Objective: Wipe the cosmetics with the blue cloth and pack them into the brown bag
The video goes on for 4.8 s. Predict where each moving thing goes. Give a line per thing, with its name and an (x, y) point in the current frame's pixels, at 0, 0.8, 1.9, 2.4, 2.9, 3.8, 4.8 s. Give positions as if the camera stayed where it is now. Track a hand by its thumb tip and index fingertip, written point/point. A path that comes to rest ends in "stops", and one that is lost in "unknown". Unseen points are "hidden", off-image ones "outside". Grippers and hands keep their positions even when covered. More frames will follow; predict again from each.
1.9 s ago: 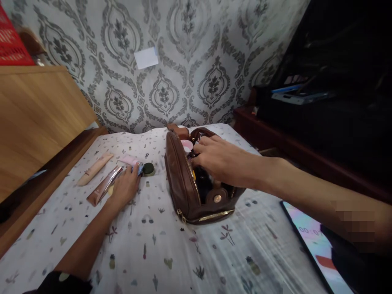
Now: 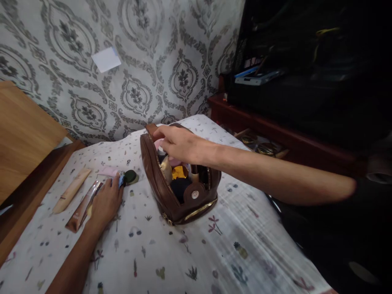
blue cloth: (121, 180) (106, 197) (115, 263) hidden hidden (138, 210) (160, 180)
small jar with black lid: hidden (119, 183) (129, 246) (124, 251) (126, 242) (151, 177) (171, 144)
left hand: (121, 185)/(118, 176) (115, 186)/(113, 185) (129, 221)/(133, 217) unknown
right hand: (161, 143)/(154, 143) (133, 233)/(127, 213) (125, 265)/(121, 235) (123, 266)/(115, 240) (123, 261)/(118, 233) (134, 212)/(156, 178) (172, 150)/(167, 140)

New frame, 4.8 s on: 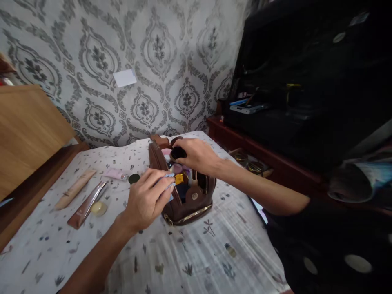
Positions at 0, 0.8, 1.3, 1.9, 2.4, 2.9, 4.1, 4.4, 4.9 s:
blue cloth: (171, 179) (134, 195) (84, 212) (134, 181) (123, 204) (129, 219) (122, 224) (165, 166) (170, 170)
jar with green lid: (134, 179) (134, 179) (134, 179) (134, 177) (130, 187) (139, 216) (138, 211) (191, 160) (185, 161)
left hand: (169, 185)/(175, 182) (135, 180)/(143, 177) (87, 188)/(93, 186) (136, 183)/(134, 174) (133, 193)/(130, 184) (135, 200)/(123, 214) (137, 181)/(140, 183) (167, 155)/(174, 160) (168, 164)/(174, 161)
right hand: (178, 157)/(175, 149) (175, 154)/(174, 153) (154, 210)/(149, 216) (140, 220)/(131, 213) (138, 219)/(140, 190) (132, 233)/(131, 212) (135, 236)/(135, 193) (187, 168)/(193, 150) (183, 168)/(180, 155)

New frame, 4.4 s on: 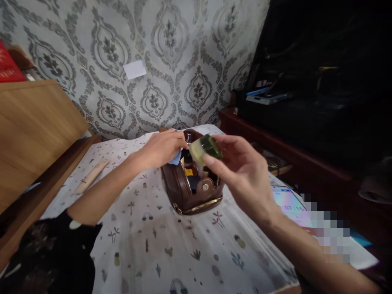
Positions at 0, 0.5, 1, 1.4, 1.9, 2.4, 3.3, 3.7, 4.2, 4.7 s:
blue cloth: (176, 158) (180, 162) (178, 161) (172, 158) (171, 159) (172, 159) (109, 182) (117, 197) (142, 213) (135, 221)
jar with green lid: (205, 149) (196, 152) (188, 161) (188, 164) hidden hidden (186, 161) stops
small jar with yellow lid: (112, 195) (112, 195) (112, 195) (112, 195) (112, 195) (112, 195) (112, 195) (120, 199) (131, 206) (143, 213)
left hand: (178, 146)/(185, 152) (179, 156)/(184, 154) (173, 154)/(178, 155) (168, 151)/(176, 156) (166, 154)/(173, 162) (170, 151)/(174, 158) (111, 165)/(117, 162) (115, 189)/(116, 193) (144, 198)/(137, 207) (147, 194)/(141, 196)
right hand: (202, 156)/(207, 140) (194, 159)/(191, 147) (190, 169)/(187, 158) (193, 167)/(189, 158) (189, 165)/(184, 157) (189, 164)/(185, 158) (194, 196)/(185, 200) (155, 227)/(151, 232) (140, 226)/(141, 205) (137, 227)/(140, 206)

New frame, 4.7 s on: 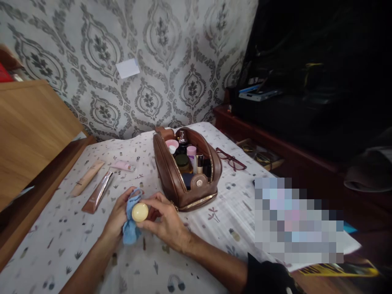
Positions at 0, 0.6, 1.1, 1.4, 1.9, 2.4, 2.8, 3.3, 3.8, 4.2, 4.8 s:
blue cloth: (131, 220) (186, 231) (187, 221) (185, 222) (186, 223) (185, 223) (186, 222) (186, 221) (186, 222) (186, 220) (179, 240)
small jar with yellow lid: (140, 212) (199, 145) (189, 162) (188, 166) stops
left hand: (143, 193)/(137, 196) (189, 203)/(185, 177) (185, 199)/(183, 185) (184, 201)/(182, 186) (182, 204)/(185, 192) (183, 202)/(184, 189) (183, 200)/(182, 186) (184, 200)/(182, 189) (185, 199)/(183, 187) (185, 199)/(183, 185) (192, 209)/(196, 195)
right hand: (134, 226)/(136, 205) (195, 149)/(195, 138) (190, 165)/(188, 163) (187, 165)/(190, 169) (187, 167)/(187, 170) (194, 165)/(192, 169) (192, 165)/(187, 169) (173, 148)/(166, 148) (175, 148)/(167, 144) (182, 137)/(172, 136) (203, 183)/(198, 189)

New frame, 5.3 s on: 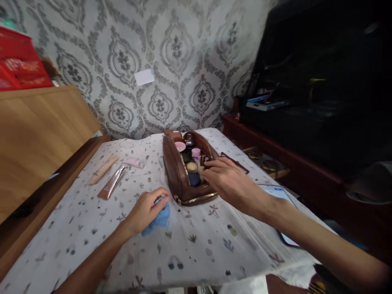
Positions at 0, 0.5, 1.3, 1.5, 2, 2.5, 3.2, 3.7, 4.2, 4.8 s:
blue cloth: (159, 217) (137, 178) (147, 194) (141, 195) (132, 203) (137, 202) (131, 195) (135, 195) (139, 195) (152, 203)
pale pink tube: (133, 163) (141, 172) (158, 192) (154, 190) (157, 205) (150, 193) (156, 197) (150, 199) (153, 197) (159, 190)
left hand: (168, 196)/(170, 199) (137, 168)/(142, 161) (150, 174)/(151, 175) (145, 172)/(145, 183) (141, 183)/(145, 181) (146, 181)/(144, 186) (136, 174)/(139, 181) unknown
right hand: (209, 177)/(204, 184) (161, 208)/(154, 208) (148, 203)/(149, 182) (145, 205)/(149, 189) (148, 194)/(143, 198) (141, 207)/(147, 188) (150, 194)/(151, 197) (143, 211)/(145, 208) (145, 203)/(147, 200) (151, 191)/(152, 189)

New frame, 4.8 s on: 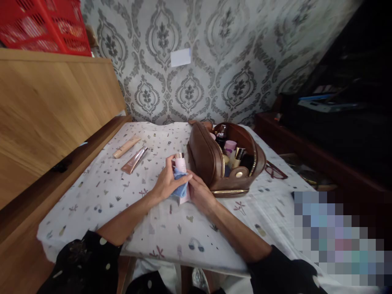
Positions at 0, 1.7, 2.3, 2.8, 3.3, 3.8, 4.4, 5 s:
blue cloth: (180, 185) (177, 180) (178, 185) (163, 210) (213, 185) (214, 162) stops
pale pink tube: (181, 176) (187, 191) (186, 179) (188, 186) (252, 155) (226, 142) (221, 146) (217, 144)
left hand: (191, 175)/(178, 157) (187, 174)/(181, 160) (183, 190)/(181, 174) (179, 184)/(173, 186) (234, 167)/(220, 175) (219, 159)/(225, 153) (217, 160)/(227, 152) (218, 160)/(231, 152)
right hand: (184, 173)/(180, 172) (182, 172)/(179, 177) (189, 174)/(188, 171) (204, 176)/(196, 167) (259, 145)/(251, 135) (219, 134)/(225, 122) (215, 135)/(215, 136) (224, 138)/(215, 135)

